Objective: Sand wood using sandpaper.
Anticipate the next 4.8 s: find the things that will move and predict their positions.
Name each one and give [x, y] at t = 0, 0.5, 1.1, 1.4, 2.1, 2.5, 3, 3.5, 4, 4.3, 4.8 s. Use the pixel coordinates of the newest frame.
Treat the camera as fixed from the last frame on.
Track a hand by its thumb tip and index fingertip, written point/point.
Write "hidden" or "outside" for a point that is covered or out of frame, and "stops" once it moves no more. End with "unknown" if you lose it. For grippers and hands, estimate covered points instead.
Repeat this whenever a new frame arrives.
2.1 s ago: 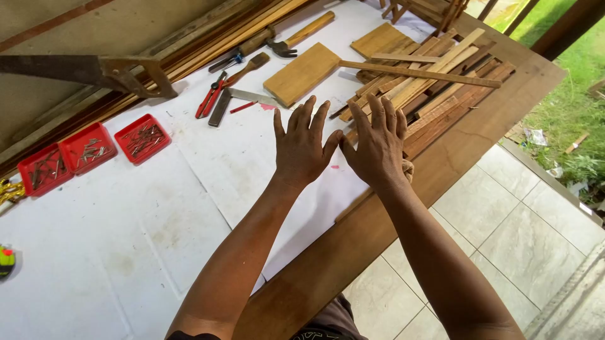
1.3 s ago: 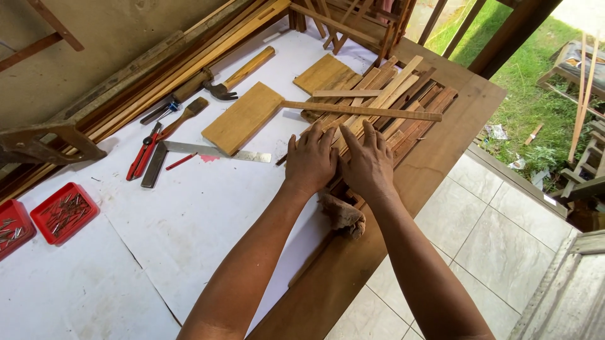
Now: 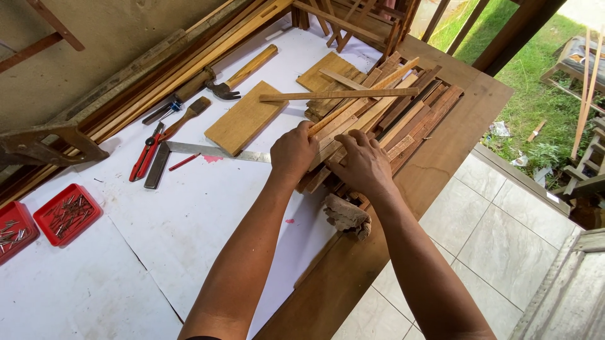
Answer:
long pale wooden strip: hidden [364, 112] [364, 112] [364, 112] [362, 112] [362, 110] [354, 109] [339, 110] [333, 109] [326, 116] [249, 153]
left hand: [316, 137]/[309, 125] [337, 166]/[321, 132] [312, 140]/[311, 126] [321, 140]/[311, 131] [318, 142]/[311, 135] [323, 140]/[316, 142] [326, 149]/[318, 140] [330, 146]/[331, 140] [318, 143]/[321, 133] [313, 146]/[316, 129] [249, 183]/[250, 160]
right hand: [329, 165]/[339, 137] [349, 163]/[348, 138] [345, 163]/[347, 149] [340, 171]/[337, 144] [341, 152]/[344, 135] [335, 153]/[343, 141] [338, 145]/[344, 128] [337, 133]/[345, 114] [327, 143]/[332, 126] [328, 140]/[325, 133] [258, 167]/[262, 146]

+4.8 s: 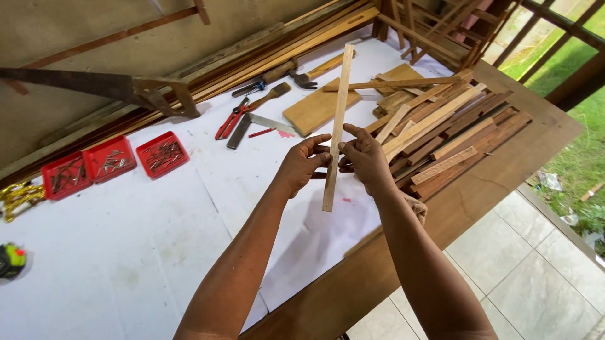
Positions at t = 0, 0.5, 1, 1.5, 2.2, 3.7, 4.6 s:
long pale wooden strip: [338, 127] [209, 180] [86, 249] [6, 314] [10, 328] [41, 317] hidden
left hand: [329, 155]/[331, 137] [218, 196]/[215, 174] [113, 256]/[107, 232] [39, 316]/[34, 291] [37, 328]/[32, 310] [209, 208]/[201, 193] [396, 147]/[397, 125]
right hand: [340, 143]/[344, 128] [224, 190]/[225, 172] [120, 248]/[119, 227] [45, 311]/[45, 287] [47, 330]/[50, 300] [211, 218]/[209, 194] [396, 163]/[404, 133]

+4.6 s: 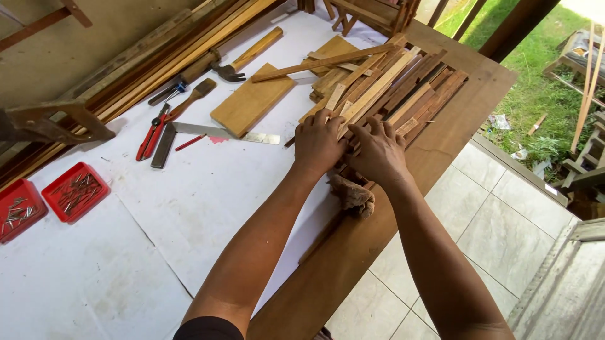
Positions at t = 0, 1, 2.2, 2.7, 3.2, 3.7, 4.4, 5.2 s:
short pale wooden strip: hidden [370, 112] [363, 108] [357, 110] [356, 112] [356, 116] [360, 123] [363, 125]
left hand: [344, 144]/[341, 119] [341, 131]/[335, 113] [350, 127]/[357, 120] [352, 131]/[351, 121] [349, 127]/[349, 115] [349, 131]/[348, 118] [344, 137]/[338, 118] [331, 126]/[331, 117]
right hand: [347, 161]/[351, 126] [350, 146]/[351, 121] [364, 111]/[356, 111] [363, 111]/[361, 101] [360, 114]/[361, 105] [364, 113]/[357, 110] [365, 137]/[367, 125] [353, 138]/[348, 123]

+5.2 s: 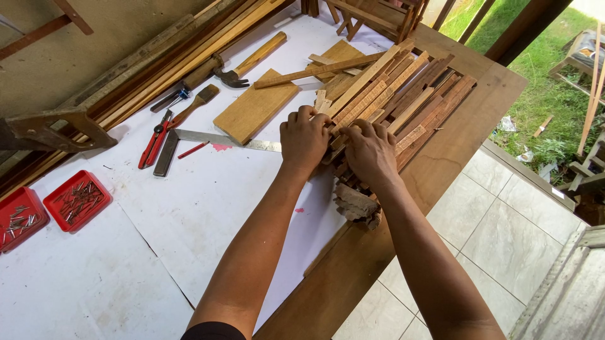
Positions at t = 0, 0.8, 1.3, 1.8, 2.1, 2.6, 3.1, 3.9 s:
short pale wooden strip: [357, 130] [354, 132] [352, 133] [355, 122] [349, 122] [305, 125] [221, 175] [59, 312]
bunch of light wooden slats: [364, 93] [363, 93] [361, 94] [353, 88] stops
left hand: [325, 131]/[325, 122] [339, 136]/[334, 131] [341, 163]/[326, 153] [354, 157]/[341, 139] [340, 143]/[341, 135] [317, 154]/[306, 139] [217, 196]/[206, 176] outside/[29, 324]
right hand: [347, 143]/[342, 128] [356, 122]/[355, 124] [351, 142]/[354, 131] [357, 123]/[359, 115] [352, 128]/[359, 112] [318, 141]/[313, 139] [224, 183]/[223, 175] [43, 334]/[43, 312]

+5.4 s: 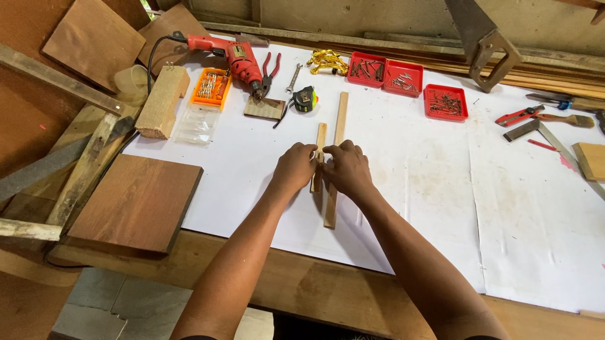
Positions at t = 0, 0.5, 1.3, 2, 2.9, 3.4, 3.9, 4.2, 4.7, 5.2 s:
square brown wooden board: [137, 202] [137, 202] [135, 213] [156, 202] [315, 149] [419, 162] [443, 169] [443, 161] [438, 157] [438, 156]
left hand: [314, 160]/[315, 147] [240, 165]/[236, 153] [131, 228]/[90, 219] [143, 218]/[100, 205] [292, 152]/[272, 122] [406, 152]/[392, 123] [437, 159]/[422, 128] [439, 154]/[421, 126] stops
right hand: [321, 164]/[326, 151] [247, 168]/[248, 150] [147, 206]/[143, 175] [165, 198]/[167, 161] [330, 150]/[344, 122] [442, 176]/[462, 155] [463, 182]/[485, 166] [462, 175]/[485, 160] [461, 171]/[483, 156] [458, 169]/[481, 155]

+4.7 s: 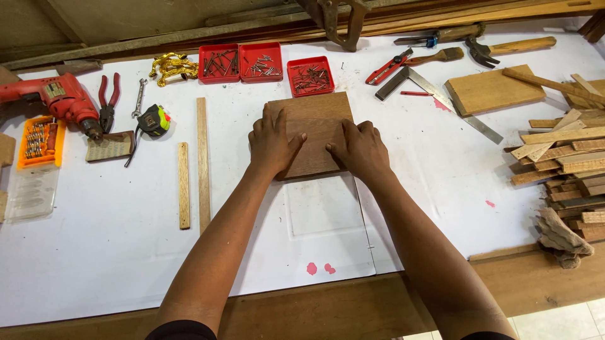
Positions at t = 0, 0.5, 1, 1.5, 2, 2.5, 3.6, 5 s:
short pale wooden strip: [183, 185] [183, 185] [183, 185] [183, 185] [183, 185] [183, 185] [169, 195] [293, 142]
left hand: [306, 136]/[282, 111] [304, 134]/[280, 109] [302, 135]/[280, 109] [303, 140]/[278, 113] [258, 157]/[239, 136] [176, 192]/[161, 177] [160, 205]/[156, 197] [286, 145]/[278, 131]
right hand: [326, 147]/[345, 123] [323, 146]/[344, 122] [323, 145]/[343, 122] [326, 145]/[343, 122] [262, 158]/[270, 132] [180, 193]/[179, 170] [164, 173]/[163, 172] [302, 168]/[306, 147]

